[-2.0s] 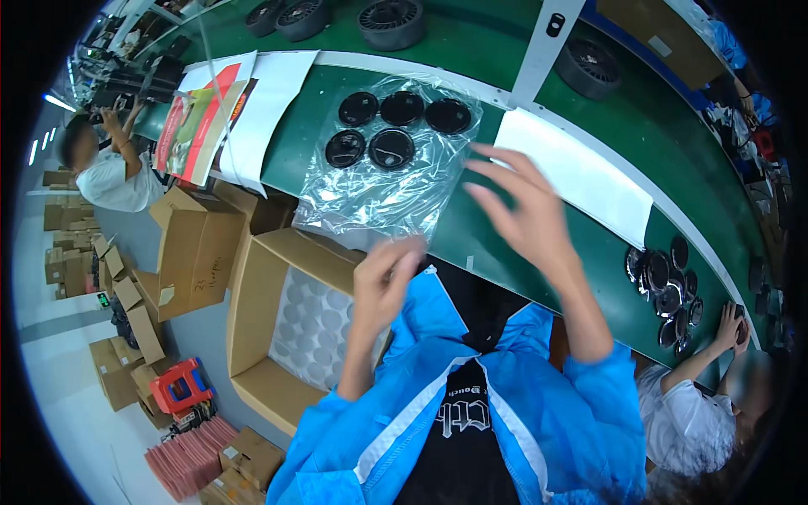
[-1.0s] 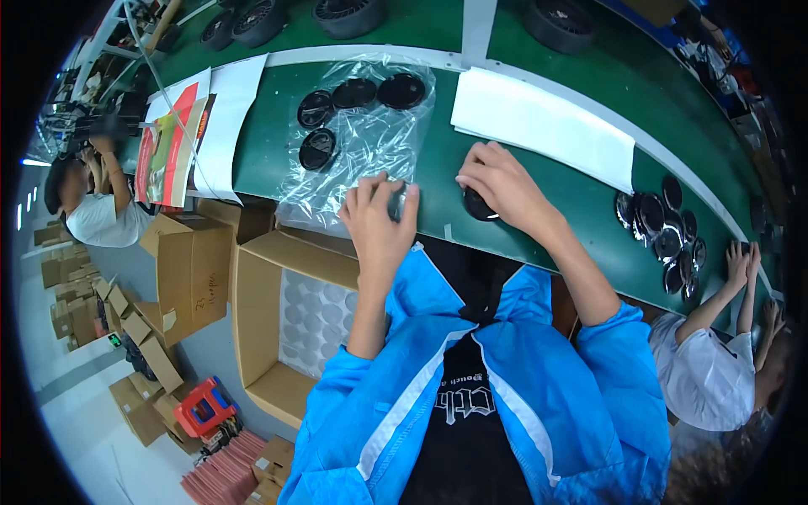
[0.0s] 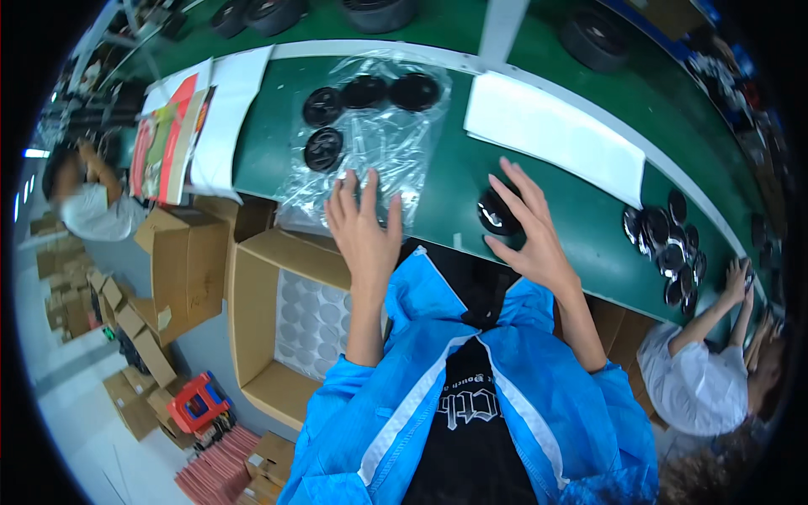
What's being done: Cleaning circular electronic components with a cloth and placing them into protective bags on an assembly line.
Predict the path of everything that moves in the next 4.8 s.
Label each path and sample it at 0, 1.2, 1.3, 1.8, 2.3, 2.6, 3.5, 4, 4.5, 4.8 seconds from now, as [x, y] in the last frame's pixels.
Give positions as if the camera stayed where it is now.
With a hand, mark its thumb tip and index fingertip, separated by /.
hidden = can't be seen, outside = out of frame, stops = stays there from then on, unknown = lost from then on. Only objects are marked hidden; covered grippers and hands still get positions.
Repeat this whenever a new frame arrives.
glossy black round cap: [500, 212] [500, 212] [500, 212] [500, 212] [485, 202] [488, 198] [509, 207] stops
glossy black round cap: [323, 149] [378, 57] [441, 84] [565, 220] [545, 219] [552, 217] [558, 219] stops
small white backing sheet: hidden hidden hidden hidden hidden hidden [508, 256] [518, 261] [511, 270] [506, 284]
left hand: [395, 197]/[370, 174] [397, 196]/[370, 174] [396, 197]/[369, 173] [503, 240]/[507, 206] [537, 249]/[553, 205] [541, 244]/[561, 203] [499, 233]/[498, 225] [507, 244]/[517, 243] [511, 249]/[513, 255] [510, 257]/[508, 265]
right hand: [487, 229]/[484, 173] [390, 36]/[389, 59] [473, 67]/[459, 85] [591, 219]/[598, 210] [555, 167]/[556, 157] [567, 165]/[564, 154] [533, 231]/[538, 200] [536, 262]/[540, 237] [538, 274]/[535, 254] [526, 283]/[526, 263]

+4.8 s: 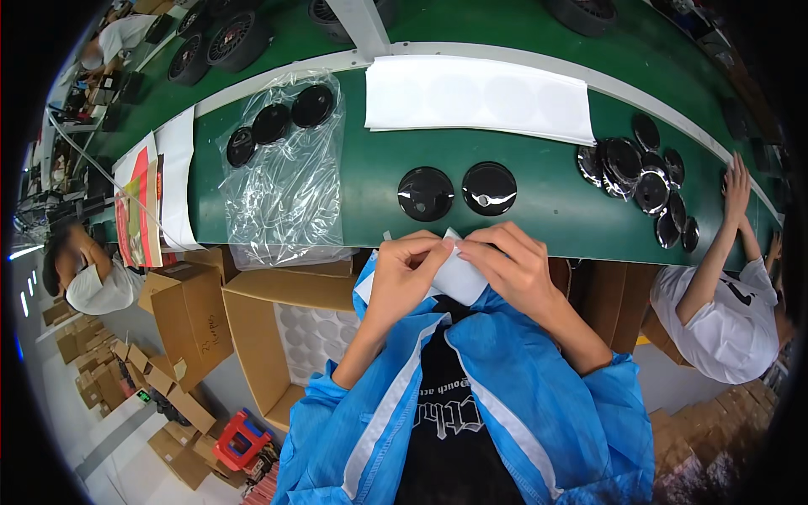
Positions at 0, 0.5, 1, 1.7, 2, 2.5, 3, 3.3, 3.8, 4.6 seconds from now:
small white backing sheet: [452, 271] [439, 258] [454, 288] [455, 288] [461, 275] [443, 285] [434, 277] [419, 272] [437, 295] [440, 293]
clear round protective film: hidden hidden hidden hidden hidden hidden hidden [446, 290] [428, 192] [431, 193]
left hand: [450, 242]/[453, 250] [417, 228]/[423, 234] [446, 260]/[442, 253] [446, 258]/[442, 252] [444, 249]/[443, 249] [444, 275]/[443, 264] [423, 270]/[428, 265] [390, 246]/[393, 247] [437, 273]/[431, 270] [436, 273]/[433, 271]
right hand: [476, 265]/[466, 245] [508, 254]/[507, 245] [508, 174]/[511, 174] [508, 178]/[510, 174] [512, 232]/[509, 204] [466, 286]/[451, 258] [462, 276]/[451, 265] [466, 260]/[467, 248] [451, 177]/[452, 174] [474, 189]/[471, 160]

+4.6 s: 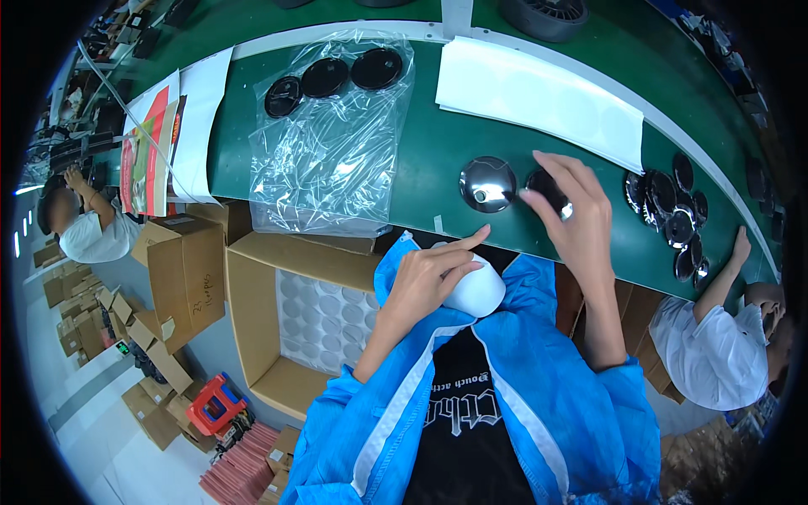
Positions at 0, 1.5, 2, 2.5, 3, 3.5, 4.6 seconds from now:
glossy black round cap: [376, 68] [367, 65] [348, 46] [492, 173] [492, 186] stops
glossy black round cap: [324, 77] [324, 77] [324, 77] [324, 77] [324, 77] [337, 10] [555, 197]
small white backing sheet: [473, 287] [433, 259] [432, 261] [442, 275] [430, 269] [439, 267] [447, 273]
left hand: [474, 266]/[470, 263] [420, 211]/[411, 218] [417, 217]/[414, 213] [428, 235]/[421, 240] [422, 227]/[415, 228] [428, 226]/[424, 226] [426, 230]/[436, 231]
right hand: [531, 189]/[535, 160] [367, 79]/[358, 59] [375, 18]/[372, 28] [491, 203]/[502, 143] [350, 115]/[336, 64] [319, 1]/[336, 5] [546, 237]/[577, 177]

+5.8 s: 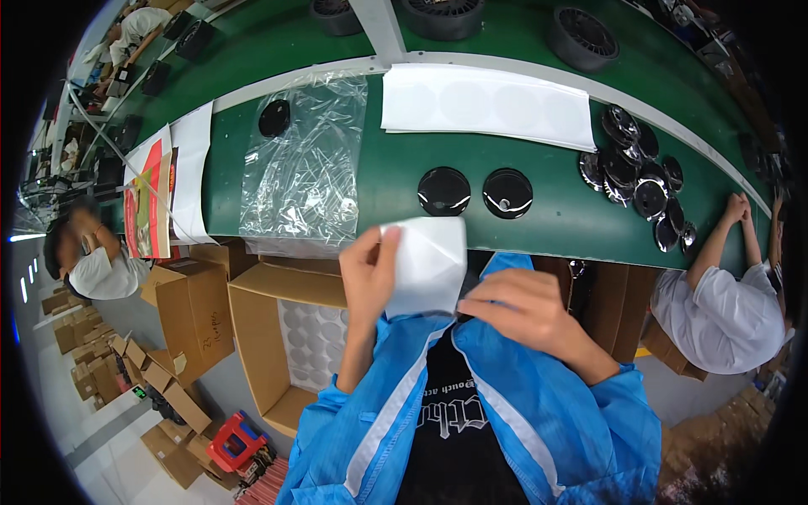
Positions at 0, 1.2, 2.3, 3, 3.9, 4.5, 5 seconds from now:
small white backing sheet: [424, 265] [453, 283] [456, 284] [457, 283] [421, 283] [434, 282] [438, 283]
clear round protective film: hidden hidden hidden hidden hidden [449, 222] [448, 193]
left hand: [400, 241]/[403, 237] [454, 266]/[439, 268] [451, 264]/[441, 267] [453, 264]/[445, 265] [418, 289]/[421, 269] [410, 256]/[410, 255] [432, 271]/[427, 268]
right hand: [484, 303]/[476, 295] [527, 190]/[529, 191] [524, 186]/[526, 187] [525, 186]/[527, 181] [448, 281]/[438, 257] [477, 211]/[474, 204] [469, 180]/[468, 176]

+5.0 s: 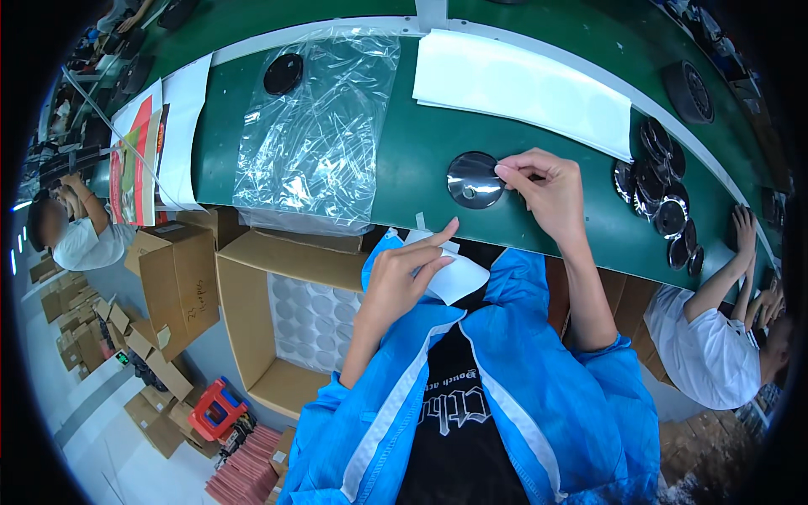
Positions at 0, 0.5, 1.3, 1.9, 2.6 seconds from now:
glossy black round cap: [475, 181] [475, 181] [512, 184] hidden hidden
glossy black round cap: [283, 73] [283, 73] [283, 73] [283, 73] [311, 48]
clear round protective film: [475, 179] [475, 182] [512, 184] hidden hidden
left hand: [447, 260]/[441, 256] [446, 261]/[442, 257] [272, 209]/[269, 207] [357, 208]/[346, 183] [369, 173]/[348, 144]
right hand: [501, 169]/[499, 164] [495, 169]/[495, 157] [505, 201]/[501, 155] [410, 108]/[395, 76] [321, 13]/[337, 31]

